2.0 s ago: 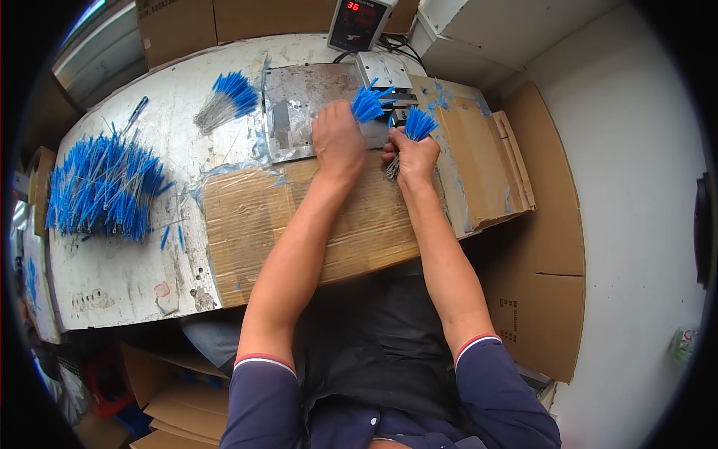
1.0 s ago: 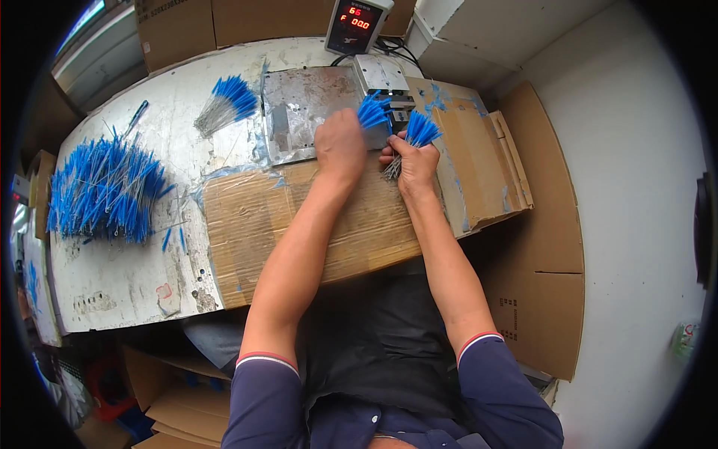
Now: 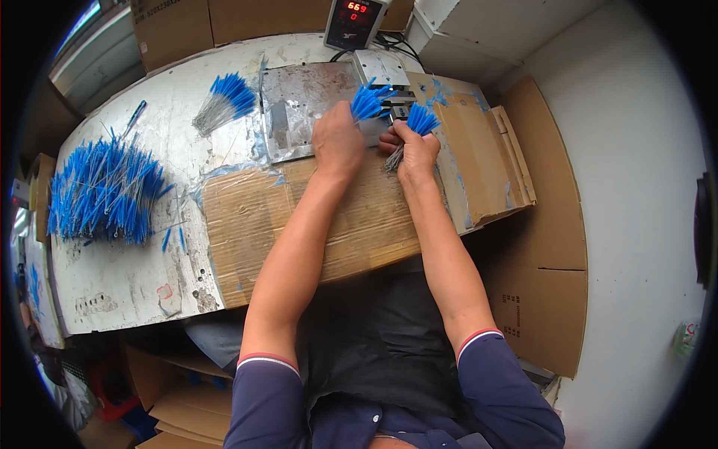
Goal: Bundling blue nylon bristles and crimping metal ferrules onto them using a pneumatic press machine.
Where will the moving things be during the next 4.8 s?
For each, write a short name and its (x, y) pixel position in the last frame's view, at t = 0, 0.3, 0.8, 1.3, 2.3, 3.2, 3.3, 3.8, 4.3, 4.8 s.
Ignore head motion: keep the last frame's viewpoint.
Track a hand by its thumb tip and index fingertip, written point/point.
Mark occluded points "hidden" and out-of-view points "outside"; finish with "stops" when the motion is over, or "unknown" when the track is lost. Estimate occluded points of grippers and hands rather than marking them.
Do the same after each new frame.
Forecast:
bundle of blue wire-stem brushes: (366, 104) (370, 108) (373, 114) (356, 99) (368, 105) (365, 100) (366, 100) (352, 96) (348, 96) (363, 102)
bundle of blue wire-stem brushes: (415, 129) (414, 133) (413, 135) (411, 125) (415, 133) (397, 135) (398, 136) (415, 130) stops
left hand: (348, 119)/(347, 109) (351, 122)/(354, 116) (354, 125)/(356, 120) (343, 115)/(340, 107) (350, 119)/(352, 115) (365, 111)/(361, 102) (366, 109)/(362, 100) (356, 108)/(347, 100) (350, 104)/(342, 101) (351, 117)/(350, 106)
right hand: (396, 123)/(399, 125) (401, 124)/(402, 123) (395, 132)/(401, 127) (389, 124)/(396, 123) (397, 128)/(402, 125) (374, 133)/(380, 127) (380, 131)/(386, 128) (395, 128)/(401, 126) (395, 128)/(402, 127) (397, 122)/(403, 124)

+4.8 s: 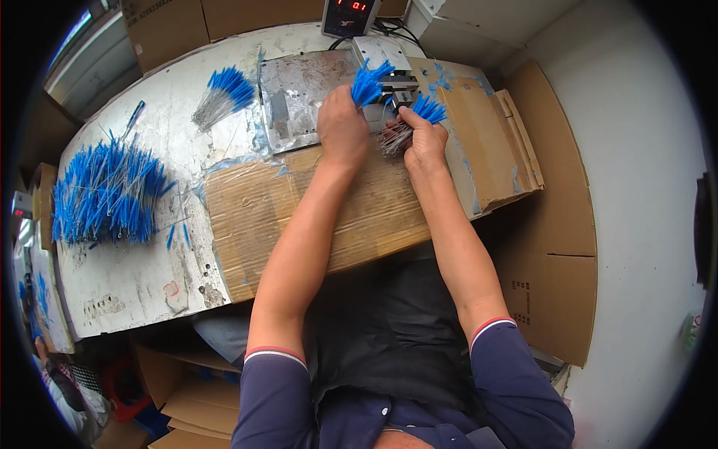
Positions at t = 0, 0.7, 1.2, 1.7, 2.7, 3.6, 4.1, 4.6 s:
bundle of blue wire-stem brushes: (365, 89) (352, 83) (350, 100) (343, 121) (328, 115) (351, 100) (352, 96) (350, 94)
left hand: (354, 104)/(352, 93) (346, 104)/(342, 94) (359, 109)/(345, 112) (339, 138)/(328, 136) (336, 131)/(322, 135) (349, 117)/(340, 121) (349, 113)/(340, 115) (347, 109)/(339, 109)

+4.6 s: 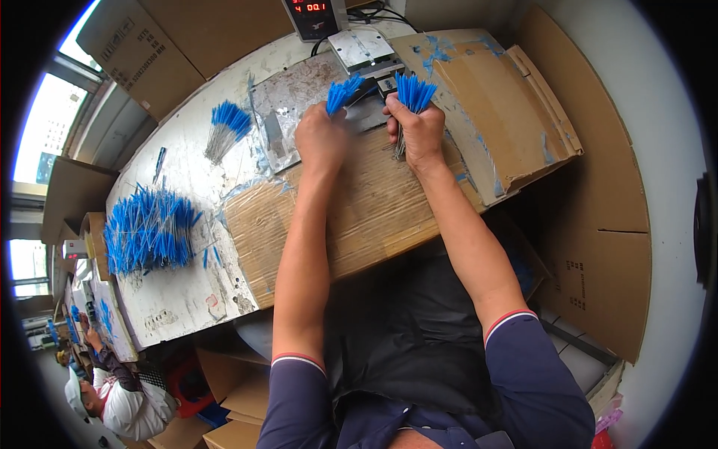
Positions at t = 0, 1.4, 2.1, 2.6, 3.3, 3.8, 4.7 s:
bundle of blue wire-stem brushes: (339, 97) (306, 101) (336, 101) (336, 100) (309, 105) (312, 103) (356, 98)
bundle of blue wire-stem brushes: hidden (404, 105) (384, 112) (391, 114) (408, 90) (407, 91) (418, 105)
left hand: (340, 112)/(333, 113) (327, 103)/(329, 98) (360, 110)/(354, 102) (363, 109)/(357, 99) (322, 98)/(325, 103) (318, 102)/(313, 104) (347, 116)/(342, 105)

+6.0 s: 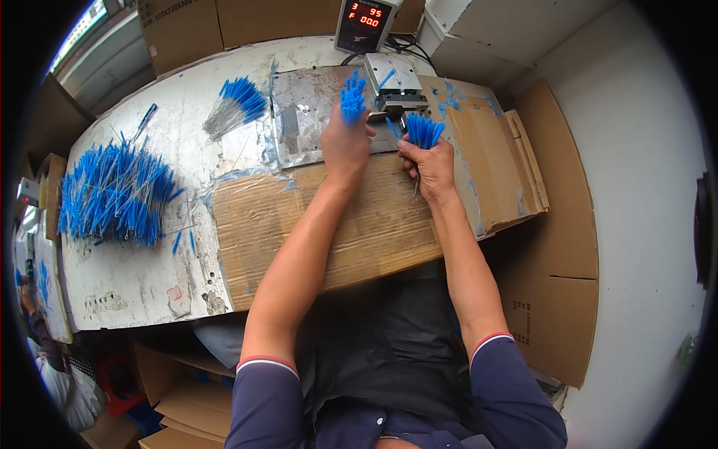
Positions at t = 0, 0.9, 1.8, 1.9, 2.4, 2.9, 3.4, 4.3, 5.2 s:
bundle of blue wire-stem brushes: (352, 104) (376, 111) (381, 114) (368, 103) (369, 103) (367, 103) (378, 110) (365, 100) (383, 114)
left hand: (365, 112)/(363, 115) (359, 125)/(360, 119) (364, 129)/(366, 121) (362, 121)/(354, 115) (362, 122)/(354, 113) (358, 117)/(354, 105) (362, 128)/(362, 115) (352, 121)/(349, 111) (364, 130)/(366, 118)
right hand: (396, 144)/(403, 141) (415, 129)/(418, 128) (411, 142)/(415, 139) (410, 138)/(414, 137) (404, 131)/(408, 128) (406, 123)/(410, 122) (411, 135)/(417, 133) (405, 129)/(409, 128) (411, 134)/(415, 130)

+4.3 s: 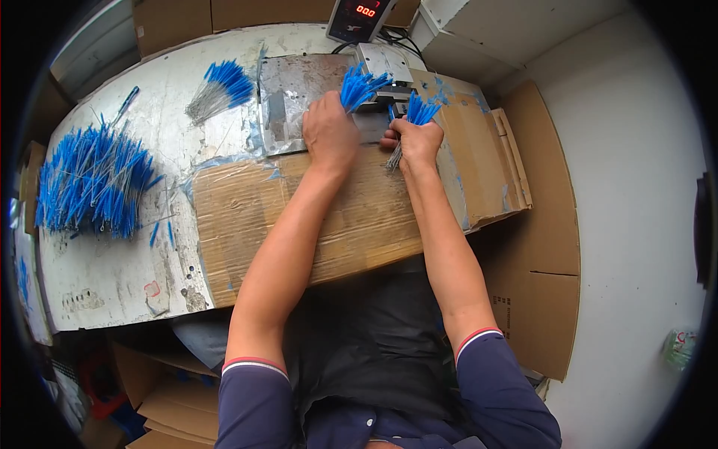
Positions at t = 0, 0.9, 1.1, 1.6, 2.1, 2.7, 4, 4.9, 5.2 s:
bundle of blue wire-stem brushes: (357, 90) (374, 104) (376, 107) (362, 94) (363, 93) (371, 100) (362, 91) (373, 105) (364, 98)
bundle of blue wire-stem brushes: (415, 120) (417, 131) (419, 133) (409, 125) (410, 120) (415, 128) (414, 122) (424, 133) (418, 135)
left hand: (342, 110)/(339, 100) (353, 120)/(356, 108) (355, 121)/(358, 111) (348, 115)/(344, 101) (347, 115)/(346, 100) (350, 119)/(352, 107) (346, 107)/(345, 97) (352, 122)/(355, 108) (346, 116)/(346, 110)
right hand: (395, 121)/(399, 120) (401, 126)/(405, 123) (401, 128)/(403, 125) (394, 126)/(396, 129) (391, 123)/(395, 124) (396, 118)/(399, 121) (391, 123)/(400, 123) (401, 131)/(406, 129) (397, 135)/(405, 133)

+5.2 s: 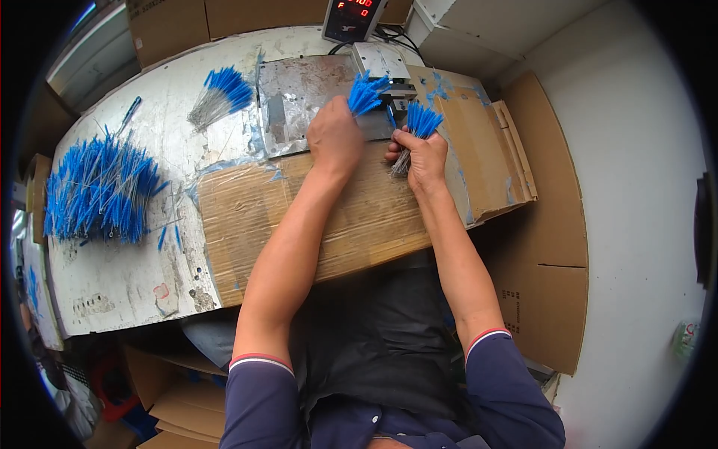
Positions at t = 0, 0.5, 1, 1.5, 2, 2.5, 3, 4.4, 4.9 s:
bundle of blue wire-stem brushes: (362, 97) (357, 91) (364, 95) (372, 99) (374, 102) (363, 92) (363, 91) (350, 88) (356, 89)
bundle of blue wire-stem brushes: (417, 130) (417, 121) (417, 120) (419, 128) (422, 131) (414, 119) stops
right hand: (397, 131)/(405, 129) (394, 122)/(401, 122) (396, 115)/(398, 118) (403, 120)/(407, 119) (408, 124)/(410, 121) (397, 115)/(400, 115) stops

